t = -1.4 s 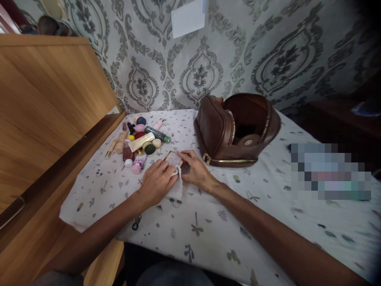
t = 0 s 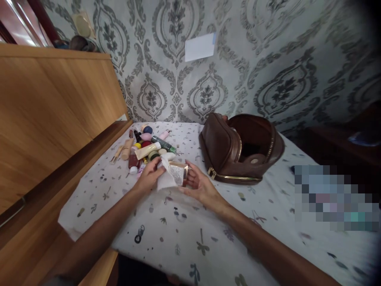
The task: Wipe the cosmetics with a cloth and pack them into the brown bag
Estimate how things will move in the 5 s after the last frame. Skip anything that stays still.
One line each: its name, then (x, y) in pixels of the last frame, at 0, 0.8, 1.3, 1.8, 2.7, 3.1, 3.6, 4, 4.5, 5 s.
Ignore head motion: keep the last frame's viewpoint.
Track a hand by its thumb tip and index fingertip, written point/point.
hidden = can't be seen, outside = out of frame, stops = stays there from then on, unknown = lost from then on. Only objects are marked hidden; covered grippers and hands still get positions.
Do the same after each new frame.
white cloth: (167, 175) (172, 175) (171, 183) (172, 177) (182, 181) (185, 182) (194, 189) (192, 188) (189, 181) (179, 176)
square gold compact: (177, 173) (181, 183) (188, 174) (186, 181) (194, 177) (191, 190) (188, 174) (184, 174) (190, 176) (196, 177)
left hand: (168, 165)/(169, 158) (168, 171)/(173, 170) (168, 177)/(165, 184) (170, 175)/(172, 177) (176, 185)/(186, 171) (176, 184)/(183, 167) (180, 191)/(197, 184) (181, 192)/(197, 183) (177, 188)/(188, 171) (171, 179)/(179, 167)
right hand: (178, 187)/(180, 160) (184, 189)/(180, 179) (193, 178)/(194, 165) (189, 184)/(188, 170) (192, 182)/(192, 169) (192, 183)/(191, 178) (193, 180)/(190, 177) (196, 183)/(184, 183) (197, 188)/(189, 189) (205, 181)/(192, 176)

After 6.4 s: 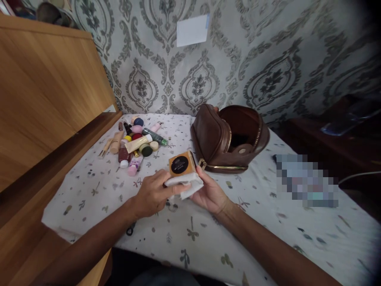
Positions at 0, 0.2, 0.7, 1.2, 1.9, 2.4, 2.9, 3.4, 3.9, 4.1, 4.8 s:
white cloth: (187, 184) (184, 186) (174, 186) (166, 173) (188, 176) (182, 183) (171, 163) (180, 168) (180, 162) (187, 171) (194, 185)
square gold compact: (182, 165) (186, 164) (186, 168) (181, 178) (179, 166) (187, 168) (186, 175) (190, 173) (186, 182) (185, 178) (183, 164)
left hand: (172, 187)/(192, 182) (170, 187)/(186, 187) (163, 179)/(172, 185) (159, 170)/(166, 165) (176, 178)/(193, 173) (168, 184)/(183, 184) (166, 168)/(169, 163) (172, 174)/(179, 169) (171, 170)/(181, 164) (177, 178)/(189, 175) (183, 185)/(187, 186)
right hand: (194, 166)/(182, 169) (199, 164)/(185, 168) (200, 167)/(186, 169) (194, 172)/(180, 178) (187, 169)/(177, 176) (195, 165)/(187, 168) (188, 166)/(179, 171) (190, 164)/(184, 165) (186, 172)/(187, 168) (185, 172)/(185, 167) (185, 175)/(183, 173)

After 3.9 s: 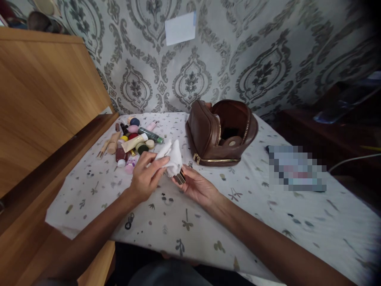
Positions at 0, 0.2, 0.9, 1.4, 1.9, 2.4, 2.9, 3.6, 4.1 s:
white cloth: (171, 156) (178, 165) (184, 177) (159, 167) (165, 179) (168, 170) (189, 176) (163, 168) (166, 171)
square gold compact: (179, 176) (178, 172) (176, 160) (174, 169) (174, 178) (179, 168) (181, 161) (178, 163) hidden
left hand: (163, 165)/(171, 159) (169, 172)/(180, 168) (174, 178)/(178, 179) (159, 163)/(160, 164) (164, 164)/(162, 170) (164, 163)/(161, 164) (186, 178)/(189, 171) (166, 157)/(167, 163) (173, 166)/(175, 160)
right hand: (178, 167)/(180, 163) (178, 166)/(178, 162) (178, 170)/(176, 168) (181, 165)/(174, 158) (171, 174)/(173, 161) (178, 162)/(177, 162) (186, 156)/(179, 163) (186, 157)/(182, 157) unknown

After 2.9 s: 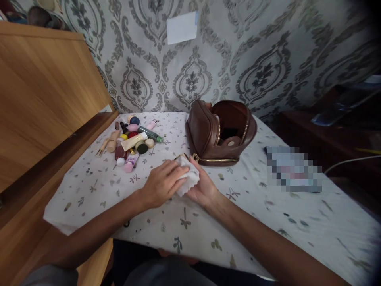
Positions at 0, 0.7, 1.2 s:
white cloth: (188, 175) (162, 167) (166, 170)
left hand: (185, 176)/(188, 170) (165, 156)/(166, 162) (172, 165)/(174, 159)

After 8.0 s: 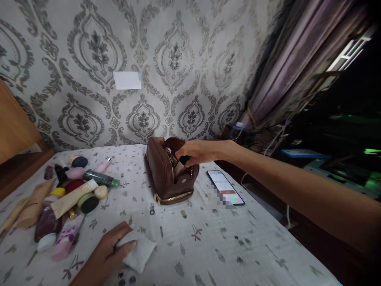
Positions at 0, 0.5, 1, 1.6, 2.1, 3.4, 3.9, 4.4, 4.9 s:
white cloth: hidden hidden (137, 241) (167, 212) (165, 225) stops
right hand: (186, 166)/(179, 165) (184, 155)/(183, 161) (185, 160)/(182, 164) (187, 160)/(181, 161) (187, 160)/(175, 158) (185, 163)/(179, 160) unknown

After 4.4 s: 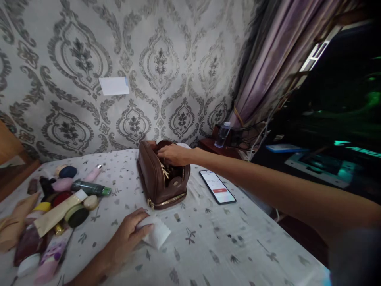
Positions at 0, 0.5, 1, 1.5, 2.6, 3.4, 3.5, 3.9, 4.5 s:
white cloth: (155, 231) (155, 231) (156, 232) (143, 217) (64, 233) outside outside (27, 230) (31, 244)
left hand: (153, 224)/(153, 227) (153, 222)/(151, 233) (153, 223)/(149, 232) (139, 213)/(136, 217) (57, 234)/(58, 235) outside outside (23, 234)/(26, 223) (35, 248)/(27, 241)
right hand: (165, 164)/(161, 162) (177, 164)/(173, 159) (168, 175)/(166, 176) unknown

